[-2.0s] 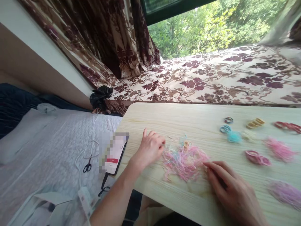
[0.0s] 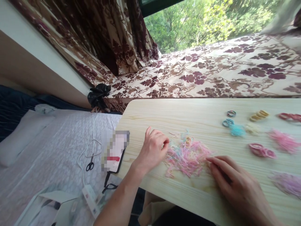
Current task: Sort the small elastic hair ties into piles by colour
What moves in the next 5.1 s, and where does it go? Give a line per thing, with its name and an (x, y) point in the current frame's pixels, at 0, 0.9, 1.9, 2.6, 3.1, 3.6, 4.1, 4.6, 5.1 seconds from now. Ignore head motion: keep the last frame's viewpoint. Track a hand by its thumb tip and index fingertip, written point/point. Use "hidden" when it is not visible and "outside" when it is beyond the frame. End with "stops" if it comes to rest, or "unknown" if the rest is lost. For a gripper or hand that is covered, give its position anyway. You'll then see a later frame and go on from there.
mustard yellow hair tie: hidden hidden hidden hidden hidden hidden (190, 140) (207, 158) (207, 160)
thin pale purple elastic band: (168, 144) (201, 156) hidden hidden hidden hidden hidden hidden hidden
left hand: (166, 142)/(169, 146) (193, 154)/(198, 158) (161, 143)/(164, 140) stops
right hand: (212, 165)/(206, 159) (209, 164)/(203, 163) (247, 158)/(241, 150) (206, 166)/(198, 163) unknown

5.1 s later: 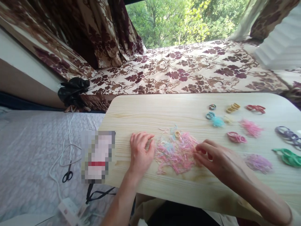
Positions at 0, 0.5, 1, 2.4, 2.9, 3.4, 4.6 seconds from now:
mustard yellow hair tie: (195, 151) (203, 150) (203, 150) (239, 102) (236, 105) hidden hidden
right hand: (197, 150)/(198, 154) (213, 147)/(208, 149) (206, 152)/(203, 155) (235, 97)/(233, 103) (236, 100)/(235, 106) (190, 141)/(187, 146) (182, 136)/(181, 138)

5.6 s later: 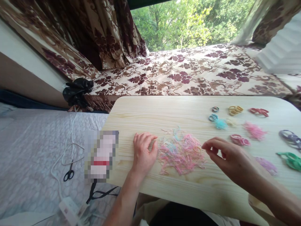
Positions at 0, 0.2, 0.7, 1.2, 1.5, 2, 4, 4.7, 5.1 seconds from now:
mustard yellow hair tie: (197, 149) (197, 149) (200, 150) (204, 170) (204, 170) (218, 170) hidden hidden hidden
left hand: (154, 140)/(158, 139) (154, 140)/(157, 139) (155, 141)/(157, 139) (155, 140)/(158, 139) (155, 141)/(158, 139) (154, 141)/(157, 139) (155, 140)/(158, 139) (175, 170)/(161, 147) (172, 157)/(167, 143)
right hand: (208, 148)/(203, 151) (209, 151)/(205, 153) (204, 151)/(202, 154) (220, 158)/(217, 162) (214, 167)/(212, 172) (218, 165)/(221, 173) (260, 139)/(252, 139) (224, 170)/(216, 159) (223, 177)/(211, 168)

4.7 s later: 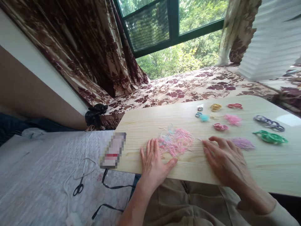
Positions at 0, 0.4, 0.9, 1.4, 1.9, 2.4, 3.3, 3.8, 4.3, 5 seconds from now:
thin lilac elastic band: (198, 139) (198, 139) (198, 139) (198, 139) (198, 139) (194, 149) (194, 150) (218, 149) (248, 147) hidden
left hand: (172, 158)/(158, 139) (167, 145)/(162, 134) (171, 150)/(175, 145) (183, 155)/(189, 150) (181, 156)/(187, 150) stops
right hand: (206, 147)/(203, 143) (205, 151)/(198, 149) (208, 151)/(197, 145) (211, 150)/(198, 144) (207, 151)/(199, 149) (200, 150)/(198, 152) (198, 149)/(199, 153) (221, 156)/(220, 160) (253, 148)/(250, 149) (194, 149)/(194, 153)

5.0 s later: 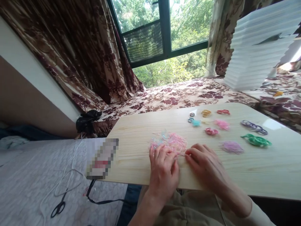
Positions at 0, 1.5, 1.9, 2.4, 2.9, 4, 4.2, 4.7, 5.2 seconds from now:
left hand: (173, 158)/(179, 154) (172, 157)/(177, 155) (145, 148)/(148, 147) stops
right hand: (186, 152)/(186, 156) (211, 153)/(205, 151) (182, 152)/(180, 156) (183, 153)/(180, 151) (183, 153)/(178, 149) (191, 154)/(181, 151) (190, 156)/(179, 154) (190, 157)/(179, 157) (190, 159)/(179, 161)

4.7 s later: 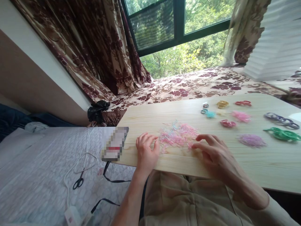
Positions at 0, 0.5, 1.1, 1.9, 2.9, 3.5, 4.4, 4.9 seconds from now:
thin orange elastic band: hidden (191, 150) (194, 151) (197, 153) (196, 155) (195, 154) (194, 155) (192, 155)
right hand: (204, 148)/(191, 148) (204, 150)/(192, 152) (206, 148)/(196, 150) (212, 153)/(200, 152) (208, 153)/(196, 153) (213, 154)/(202, 152) (206, 161)/(198, 158) (202, 162)/(193, 157)

